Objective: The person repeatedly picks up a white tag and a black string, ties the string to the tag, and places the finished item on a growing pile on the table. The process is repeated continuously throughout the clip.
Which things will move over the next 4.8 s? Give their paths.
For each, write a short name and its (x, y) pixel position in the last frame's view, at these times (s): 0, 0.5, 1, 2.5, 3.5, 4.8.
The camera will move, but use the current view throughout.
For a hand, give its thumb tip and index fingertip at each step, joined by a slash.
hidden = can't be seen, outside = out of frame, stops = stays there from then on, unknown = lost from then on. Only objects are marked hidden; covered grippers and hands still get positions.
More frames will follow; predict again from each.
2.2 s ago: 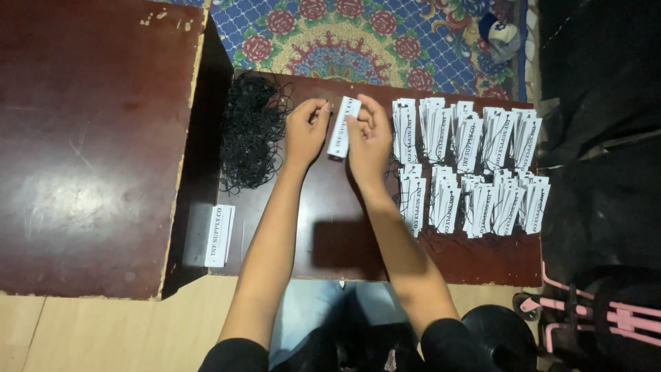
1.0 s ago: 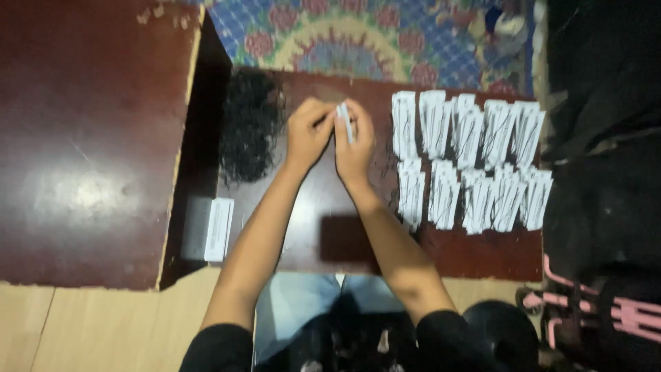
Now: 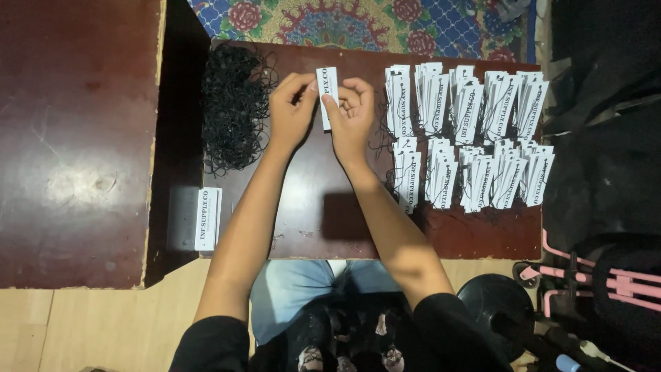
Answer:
white printed tag: (327, 97) (326, 95) (319, 91) (330, 106) (311, 95) (318, 82)
thin black string: hidden (305, 86) (302, 105) hidden (318, 102) (317, 93)
left hand: (314, 81)/(322, 79) (301, 78)/(310, 76) (291, 72)/(299, 74) (327, 93)/(334, 87) (307, 76)/(306, 77) (309, 79)/(309, 80)
right hand: (326, 96)/(346, 81) (326, 97)/(330, 85) (320, 100)/(331, 82) (337, 99)/(338, 81) (329, 110)/(327, 117) (322, 102)/(324, 92)

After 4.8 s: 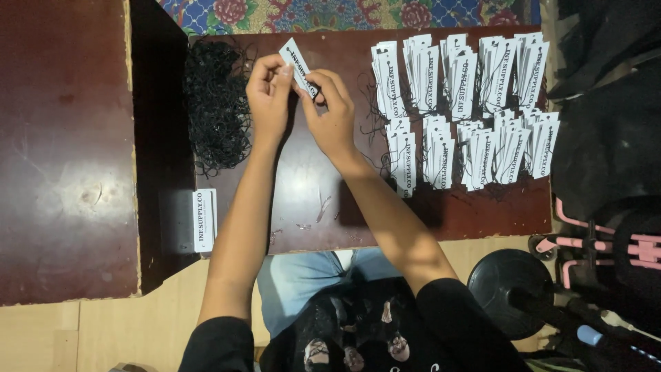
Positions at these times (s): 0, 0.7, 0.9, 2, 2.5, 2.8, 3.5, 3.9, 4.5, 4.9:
white printed tag: (299, 68) (286, 68) (289, 70) (332, 82) (405, 159) stops
thin black string: (299, 81) (291, 80) (293, 82) (329, 86) hidden hidden hidden hidden hidden hidden
left hand: (287, 67)/(288, 68) (286, 66)/(285, 74) (290, 67)/(288, 73) (267, 53)/(288, 60) (278, 55)/(290, 60) (279, 54)/(290, 60) (231, 61)/(257, 86) (204, 75)/(245, 85) (176, 82)/(221, 87) (179, 78)/(221, 82)
right hand: (305, 90)/(305, 78) (296, 96)/(300, 80) (297, 99)/(298, 83) (336, 117)/(340, 105) (405, 184)/(413, 180) (395, 181)/(407, 177) (279, 109)/(263, 87) (269, 121)/(251, 95) (275, 111)/(265, 101) (266, 115)/(256, 110)

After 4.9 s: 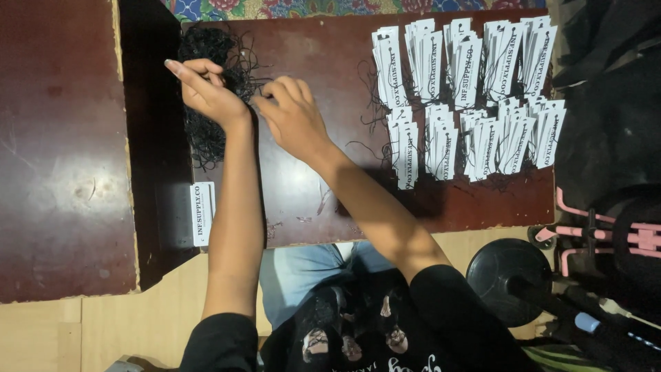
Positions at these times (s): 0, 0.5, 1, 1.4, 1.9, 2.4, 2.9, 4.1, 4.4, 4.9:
white printed tag: (201, 214) (201, 214) (201, 214) (201, 214) (201, 214) (201, 214) (201, 214) (211, 164) (283, 97) (303, 74)
thin black string: (254, 96) (272, 83) (301, 61) (270, 72) (288, 77) (292, 67) (296, 88) (296, 84) hidden hidden
left hand: (174, 69)/(219, 73) (241, 73)/(257, 91) (299, 66)/(298, 53) (245, 48)/(255, 46) (223, 48)/(232, 44) (290, 58)/(298, 61) (282, 59)/(291, 60) (285, 57)/(290, 58) (289, 57)/(290, 55) (281, 60)/(289, 55)
right hand: (266, 107)/(255, 101) (285, 80)/(280, 79) (313, 67)/(306, 55) (296, 83)/(279, 79) (328, 75)/(314, 77) (283, 92)/(267, 88) (198, 201)/(196, 171) (219, 148)/(220, 131) (298, 84)/(303, 65) (320, 77)/(337, 72)

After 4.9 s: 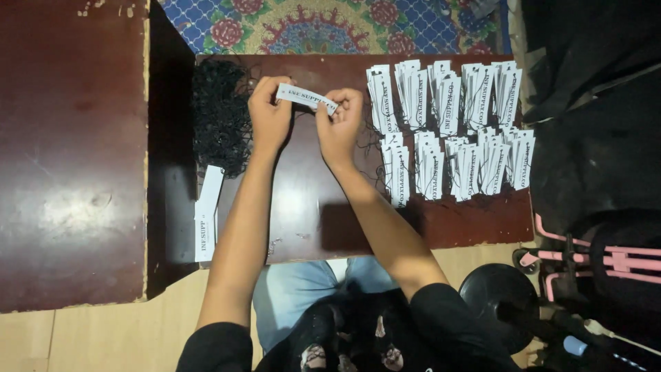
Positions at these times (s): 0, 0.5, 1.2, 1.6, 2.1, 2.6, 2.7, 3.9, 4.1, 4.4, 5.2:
white printed tag: (307, 99) (303, 105) (314, 101) (314, 102) (321, 107) (324, 107) (324, 106) (296, 94) (295, 93) (291, 94) (308, 93)
thin black string: hidden hidden hidden hidden hidden hidden hidden (291, 105) (292, 104) (287, 99) (305, 103)
left hand: (287, 87)/(295, 83) (286, 89)/(295, 85) (302, 92)/(306, 87) (302, 90)/(306, 84) (310, 97)/(316, 93) (315, 106)/(323, 98) (314, 107)/(323, 100) (282, 80)/(286, 81) (273, 79)/(279, 78) (269, 77)/(276, 75) (304, 91)/(305, 97)
right hand: (321, 103)/(337, 99) (305, 118)/(300, 99) (308, 104)/(310, 81) (305, 105)/(306, 83) (313, 103)/(312, 98) (319, 101)/(320, 102) (320, 100)/(321, 101) (304, 132)/(305, 140) (297, 142)/(299, 148) (297, 122)/(302, 116) (309, 114)/(310, 100)

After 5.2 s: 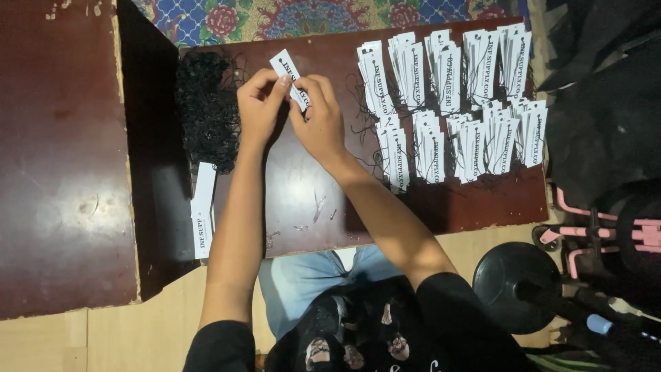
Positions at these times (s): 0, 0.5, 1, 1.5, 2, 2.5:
white printed tag: (291, 80) (275, 76) (279, 76) (278, 77) (277, 79) (270, 76)
thin black string: (289, 91) (279, 91) (283, 93) (282, 92) (279, 93) (275, 89)
left hand: (287, 78)/(289, 84) (271, 71)/(275, 86) (273, 71)/(278, 82) (273, 72)/(279, 83) (272, 72)/(277, 81) (266, 71)/(271, 84)

